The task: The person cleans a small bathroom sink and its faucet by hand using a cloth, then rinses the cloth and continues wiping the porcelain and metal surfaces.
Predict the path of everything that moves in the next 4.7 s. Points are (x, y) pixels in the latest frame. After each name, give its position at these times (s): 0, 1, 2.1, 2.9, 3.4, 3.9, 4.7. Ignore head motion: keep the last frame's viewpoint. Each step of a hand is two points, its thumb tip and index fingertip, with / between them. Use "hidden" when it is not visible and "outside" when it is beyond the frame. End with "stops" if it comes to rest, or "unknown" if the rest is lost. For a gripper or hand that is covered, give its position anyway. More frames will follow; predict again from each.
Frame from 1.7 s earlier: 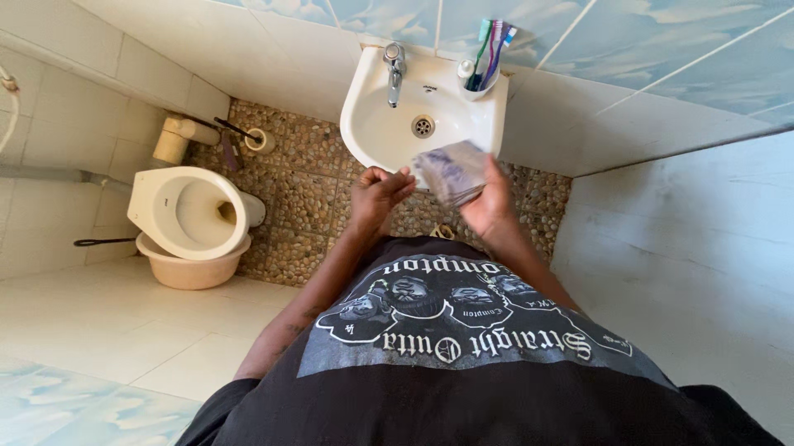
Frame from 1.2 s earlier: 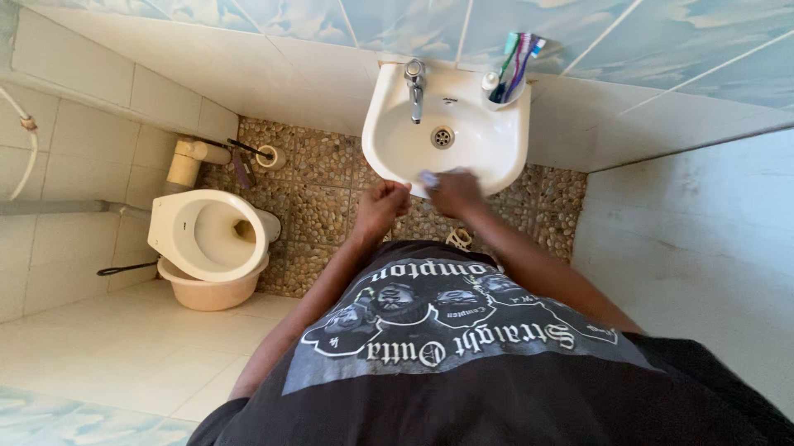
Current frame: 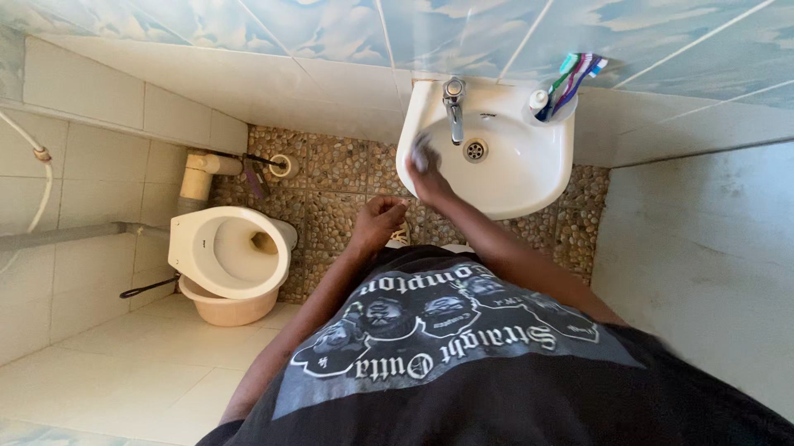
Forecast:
grey-purple cloth: (424, 154) (497, 166) (480, 187) (475, 168) (451, 159) (450, 164) (491, 199)
left hand: (405, 204)/(402, 206) (410, 213)/(409, 216) (503, 206)/(477, 201) (502, 177)/(478, 151) (463, 166)/(443, 137) (455, 178)/(441, 162) (508, 217)/(505, 199)
right hand: (405, 161)/(420, 147) (471, 178)/(487, 161) (511, 232)/(524, 196) (524, 239)/(532, 200) (522, 240)/(532, 198) (521, 238)/(532, 197) (517, 234)/(533, 191)

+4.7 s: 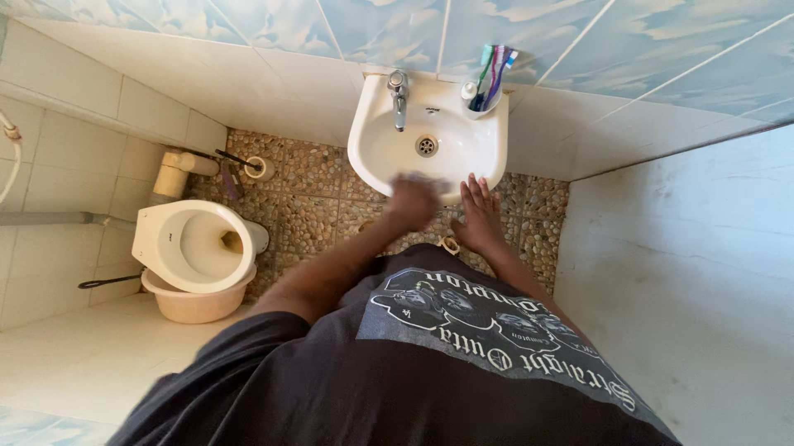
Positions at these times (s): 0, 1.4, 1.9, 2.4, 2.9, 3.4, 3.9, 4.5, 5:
grey-purple cloth: (424, 186) (393, 186) (375, 178) (373, 129) (369, 181) (365, 118) (368, 178) (353, 153) (370, 163)
left hand: (438, 202)/(439, 188) (386, 209)/(399, 186) (372, 200)/(387, 186) (374, 148)/(363, 118) (387, 178)/(354, 187) (373, 135)/(347, 113) (392, 178)/(379, 184) (371, 161)/(346, 155) (388, 177)/(366, 151)
right hand: (451, 222)/(466, 183) (437, 214)/(465, 185) (437, 216)/(469, 187) (435, 228)/(461, 190) (454, 229)/(461, 194) stops

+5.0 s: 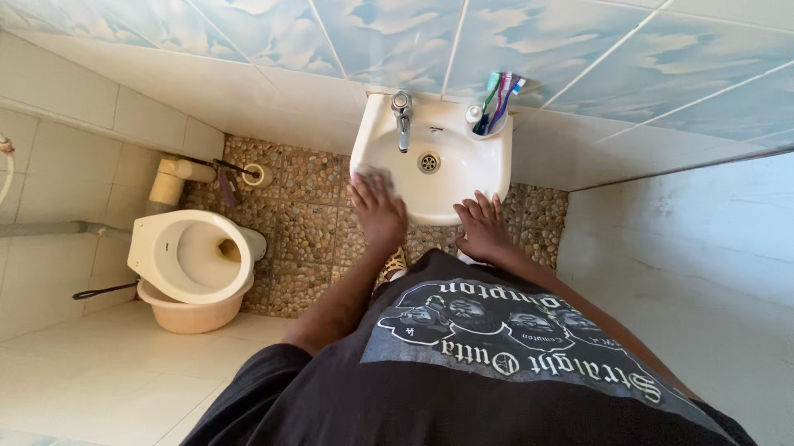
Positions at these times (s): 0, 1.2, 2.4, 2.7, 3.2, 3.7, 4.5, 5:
grey-purple cloth: (376, 182) (405, 163) (452, 204) (419, 197) (438, 203) (449, 207) (520, 204) (529, 199)
cup with toothbrushes and toothpaste: (486, 121) (486, 121) (486, 121) (486, 121) (486, 121) (486, 121) (486, 121) (464, 134)
left hand: (394, 195)/(372, 170) (414, 179)/(408, 151) (457, 214)/(462, 203) (437, 212)/(434, 201) (450, 225)/(438, 212) (457, 218)/(454, 211) (493, 157)/(451, 118) (483, 148)/(446, 114)
right hand: (459, 240)/(459, 204) (460, 239)/(458, 206) (481, 240)/(480, 206) (478, 240)/(480, 206) (479, 238)/(480, 204) (473, 242)/(480, 204) (530, 199)/(515, 196) (518, 207)/(519, 196)

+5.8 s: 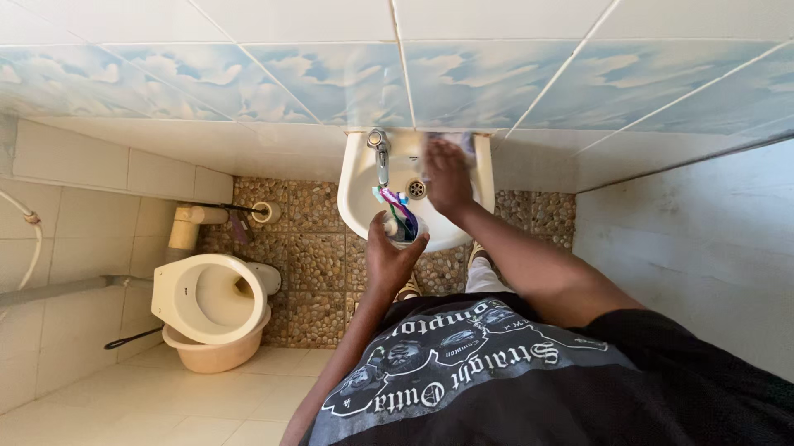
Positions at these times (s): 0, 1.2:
grey-purple cloth: (452, 146) (419, 146)
right hand: (432, 172)/(428, 144) (418, 177)/(405, 153)

